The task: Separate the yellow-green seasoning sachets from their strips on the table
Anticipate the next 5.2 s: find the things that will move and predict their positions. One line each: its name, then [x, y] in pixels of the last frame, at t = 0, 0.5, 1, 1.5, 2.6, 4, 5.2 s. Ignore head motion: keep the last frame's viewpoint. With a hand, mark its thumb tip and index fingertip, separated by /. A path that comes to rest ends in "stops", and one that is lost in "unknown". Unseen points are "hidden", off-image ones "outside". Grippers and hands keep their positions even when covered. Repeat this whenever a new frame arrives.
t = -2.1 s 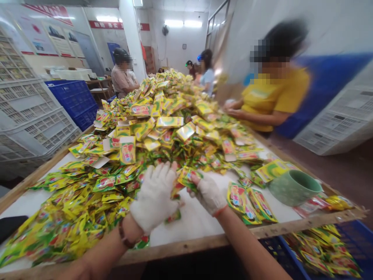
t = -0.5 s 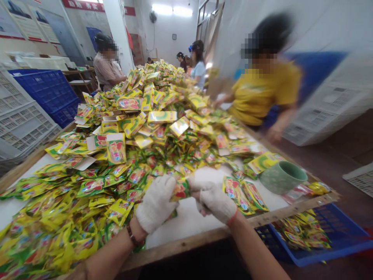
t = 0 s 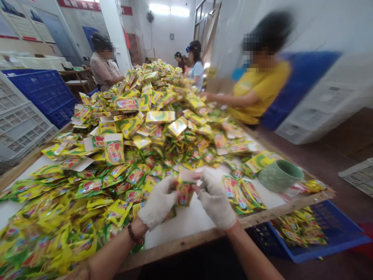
small yellow-green carton: [185, 192] [192, 203] [194, 214] [192, 215] [204, 214] stops
left hand: [187, 190]/[182, 186] [191, 201]/[194, 189] [191, 196]/[193, 200] [188, 191]/[185, 203] [158, 173]/[160, 167] [180, 181]/[180, 182] [165, 187]/[170, 169]
right hand: [194, 185]/[194, 180] [198, 194]/[196, 191] [197, 193]/[197, 198] [194, 193]/[195, 199] [186, 174]/[183, 172] [176, 179]/[177, 174] [183, 172]/[185, 179]

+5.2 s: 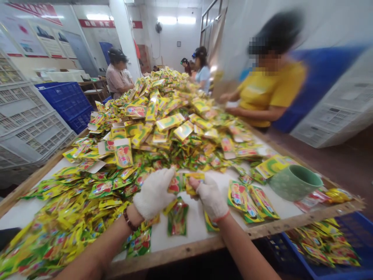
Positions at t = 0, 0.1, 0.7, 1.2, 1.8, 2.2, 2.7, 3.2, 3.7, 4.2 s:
small yellow-green carton: [173, 185] [175, 184] [180, 192] [178, 189] [186, 195] [192, 217] [195, 221] [195, 225] [238, 196] [235, 194]
bunch of yellow-green sachets: [193, 184] [194, 183] [190, 186] [183, 184] hidden hidden hidden hidden hidden hidden
left hand: [171, 190]/[175, 173] [174, 190]/[176, 175] [180, 200]/[180, 182] [180, 193]/[177, 180] [185, 186]/[180, 173] [192, 200]/[189, 200] [189, 200]/[186, 211] [183, 220]/[192, 211] [161, 201]/[161, 200] [168, 196]/[168, 199]
right hand: [188, 176]/[190, 184] [190, 177]/[192, 180] [188, 185]/[184, 178] [185, 183]/[179, 191] [191, 182]/[195, 178] [198, 198]/[201, 202] [197, 200]/[196, 206] [199, 216]/[192, 214] [219, 179]/[217, 182] [187, 182]/[187, 180]

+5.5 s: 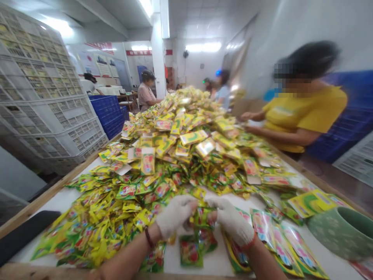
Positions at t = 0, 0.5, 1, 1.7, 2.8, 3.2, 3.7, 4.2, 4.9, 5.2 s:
small yellow-green carton: [148, 162] [148, 162] [165, 176] [194, 199] [194, 201] [197, 203] [199, 202] [212, 231] [214, 247] [215, 249]
bunch of yellow-green sachets: [202, 215] [202, 203] [204, 203] [221, 193] [208, 200] [208, 203] hidden hidden hidden hidden
left hand: [202, 205]/[196, 211] [182, 179]/[177, 180] unknown

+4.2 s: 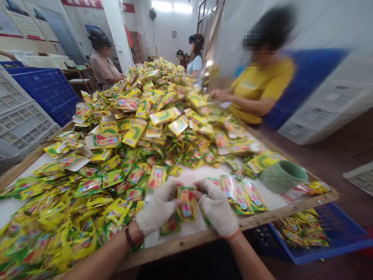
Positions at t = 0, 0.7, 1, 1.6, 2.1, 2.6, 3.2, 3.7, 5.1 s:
small yellow-green carton: [186, 204] [188, 216] [188, 219] [188, 218] [200, 208] [242, 194] [251, 193] stops
small yellow-green carton: [157, 178] [157, 178] [157, 178] [157, 178] [157, 178] hidden hidden hidden [170, 187]
bunch of yellow-green sachets: hidden hidden hidden hidden hidden hidden hidden [181, 184] [191, 182]
left hand: [186, 200]/[184, 188] [183, 198]/[182, 206] [182, 198]/[178, 209] [183, 209]/[185, 215] [174, 197]/[176, 195] [167, 181]/[171, 181] [182, 170]/[182, 170] [179, 179]/[179, 178] [167, 190]/[171, 177]
right hand: [194, 191]/[193, 189] [194, 196]/[193, 203] [193, 197]/[193, 206] [197, 208]/[193, 215] [212, 195]/[207, 194] [235, 176]/[231, 170] [189, 208]/[186, 207] [182, 183]/[184, 185] [192, 176]/[193, 177]

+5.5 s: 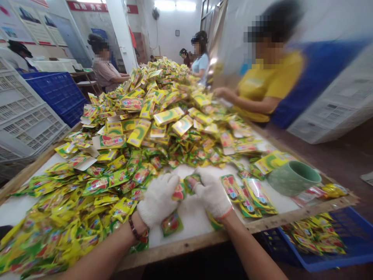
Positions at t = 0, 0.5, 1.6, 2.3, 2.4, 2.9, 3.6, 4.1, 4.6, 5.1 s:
small yellow-green carton: [177, 191] [181, 191] [189, 203] [189, 218] [189, 219] [187, 221] [256, 192] [257, 195] stops
left hand: [175, 194]/[177, 184] [178, 195]/[179, 181] [190, 199]/[178, 184] [185, 204]/[186, 198] [183, 202]/[186, 203] [180, 216]/[187, 209] [164, 210]/[166, 211] [160, 200]/[166, 202] [136, 198]/[137, 193] [175, 193]/[171, 193]
right hand: [190, 179]/[192, 184] [192, 182]/[189, 183] [196, 194]/[193, 186] [195, 198]/[194, 203] [195, 196]/[195, 206] [198, 210]/[192, 215] [259, 176]/[257, 176] [177, 210]/[165, 198] [176, 199]/[172, 198] [182, 199]/[183, 198]

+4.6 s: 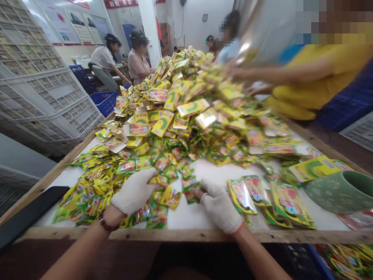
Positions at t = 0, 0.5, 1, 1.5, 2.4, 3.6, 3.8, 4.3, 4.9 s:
bunch of yellow-green sachets: [192, 191] [196, 191] [197, 190] [201, 184] [210, 182] [212, 187] [209, 188] [204, 187] hidden
left hand: [158, 182]/[159, 178] [195, 183]/[190, 182] [194, 180]/[189, 180] [198, 183]/[189, 180] unknown
right hand: [195, 189]/[191, 187] [201, 190]/[202, 189] [202, 188]/[207, 190] [202, 181]/[207, 181] [211, 177]/[207, 171] [211, 185]/[213, 188] [209, 185]/[211, 189] [207, 187]/[202, 188] [207, 189]/[202, 189]

